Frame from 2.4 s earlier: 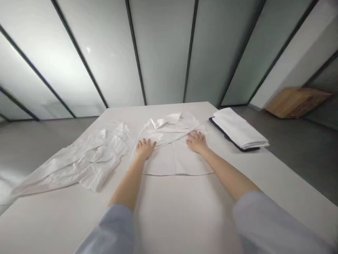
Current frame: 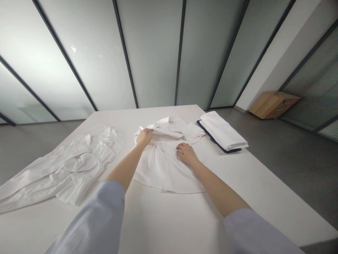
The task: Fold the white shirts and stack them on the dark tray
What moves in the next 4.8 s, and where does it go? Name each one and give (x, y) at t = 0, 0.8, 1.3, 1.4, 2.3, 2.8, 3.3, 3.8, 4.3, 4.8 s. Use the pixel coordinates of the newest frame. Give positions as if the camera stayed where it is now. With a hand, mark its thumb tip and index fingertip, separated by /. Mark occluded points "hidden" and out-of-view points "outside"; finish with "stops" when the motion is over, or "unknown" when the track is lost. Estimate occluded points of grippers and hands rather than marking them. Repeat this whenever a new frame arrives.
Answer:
white collared shirt: (165, 152) (163, 152) (163, 154) (163, 155) (164, 163) (164, 177) (163, 177) (162, 165) stops
left hand: (149, 132)/(152, 132) (153, 156)/(154, 149) (149, 166)/(149, 156) (149, 167)/(148, 158) (150, 151)/(144, 144) (149, 150)/(146, 147) (152, 143)/(154, 140) (154, 133)/(150, 127) (151, 136)/(150, 133) (154, 151)/(150, 144)
right hand: (178, 151)/(176, 149) (172, 155)/(174, 146) (172, 152)/(175, 144) (172, 155)/(175, 146) (175, 147)/(179, 141) (173, 150)/(175, 148) (167, 148)/(166, 143) stops

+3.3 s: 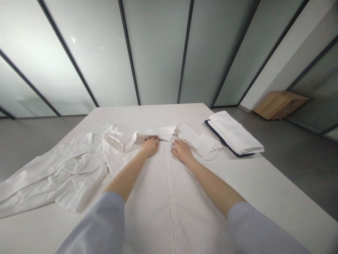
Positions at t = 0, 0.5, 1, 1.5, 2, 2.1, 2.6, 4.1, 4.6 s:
white collared shirt: (169, 180) (166, 166) (165, 167) (166, 168) (168, 164) (169, 164) (169, 163) (169, 157) (168, 155)
left hand: (157, 144)/(159, 141) (159, 132)/(154, 126) (156, 136)/(155, 133) (160, 153)/(155, 145) (162, 148)/(155, 140) (162, 148)/(155, 141) unknown
right hand: (173, 149)/(172, 144) (173, 149)/(171, 145) (173, 149)/(170, 145) (173, 150)/(171, 145) (181, 144)/(178, 140) (186, 145)/(186, 140) (224, 118)/(220, 119) (186, 148)/(186, 144) (186, 150)/(187, 147)

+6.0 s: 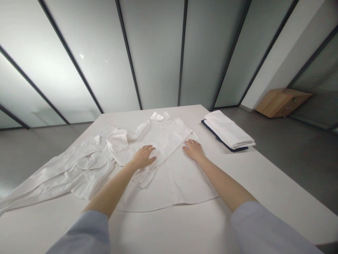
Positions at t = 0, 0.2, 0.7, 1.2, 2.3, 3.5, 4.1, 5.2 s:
left hand: (154, 156)/(155, 148) (160, 153)/(157, 145) (164, 159)/(156, 145) (160, 155)/(156, 147) (154, 151)/(151, 146) (153, 152)/(151, 146) (153, 152)/(150, 147) (139, 132)/(137, 129)
right hand: (184, 147)/(185, 144) (184, 147)/(185, 144) (184, 148)/(185, 142) (179, 149)/(181, 139) (179, 150)/(177, 145) stops

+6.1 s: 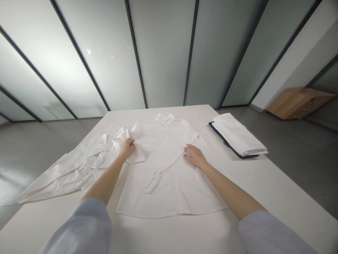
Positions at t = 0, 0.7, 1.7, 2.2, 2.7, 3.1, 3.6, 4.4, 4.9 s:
white collared shirt: (170, 155) (170, 155) (171, 155) (171, 156) (174, 171) (172, 172) (172, 185) stops
left hand: (132, 145)/(136, 144) (162, 147)/(159, 136) (141, 145)/(145, 141) (154, 147)/(151, 140) (156, 155)/(152, 147) (157, 146)/(154, 140) (154, 152)/(150, 149) (154, 135)/(156, 137) (163, 139)/(161, 133)
right hand: (185, 155)/(184, 149) (191, 141)/(187, 137) (207, 170)/(199, 170) (192, 153)/(190, 146) (192, 155)/(196, 152) (181, 147)/(184, 140) (184, 155)/(187, 154) (186, 132)/(183, 134) (177, 137)/(180, 130)

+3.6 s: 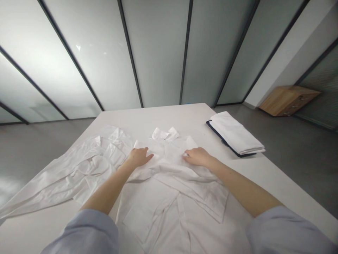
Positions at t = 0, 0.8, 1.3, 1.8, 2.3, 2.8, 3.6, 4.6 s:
white collared shirt: (171, 188) (172, 188) (171, 187) (171, 187) (173, 181) (171, 164) (168, 145) (170, 146)
left hand: (152, 154)/(147, 151) (151, 136)/(153, 138) (160, 140)/(158, 133) (160, 145)/(155, 136) unknown
right hand: (183, 156)/(186, 154) (183, 132)/(180, 134) (175, 137)/(177, 130) (175, 138)/(180, 133) (181, 137)/(180, 133) (175, 155)/(176, 146) (180, 152)/(180, 145) (186, 161)/(184, 154)

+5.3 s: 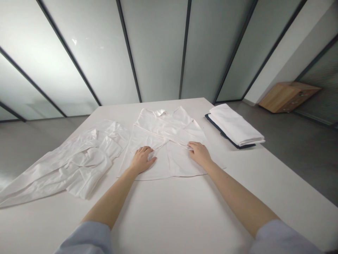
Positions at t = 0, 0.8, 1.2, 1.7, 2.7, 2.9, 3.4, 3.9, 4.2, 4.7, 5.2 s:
white collared shirt: (167, 139) (166, 139) (166, 139) (166, 138) (165, 133) (165, 134) (165, 133) (166, 135) (167, 136) (168, 150) (169, 145)
left hand: (154, 158)/(154, 151) (154, 158)/(154, 151) (154, 158)/(153, 154) (155, 157)/(154, 155) (160, 159)/(159, 161) (159, 158)/(158, 158) (153, 163)/(160, 155) (132, 162)/(142, 155) (125, 162)/(133, 154) unknown
right hand: (192, 151)/(186, 146) (189, 150)/(187, 153) (186, 152)/(187, 156) (182, 156)/(184, 154) (172, 167)/(172, 161) (178, 161)/(174, 159) (185, 155)/(180, 153) (201, 155)/(192, 153) (208, 153)/(199, 149) (238, 146)/(233, 147) (200, 116)/(198, 118)

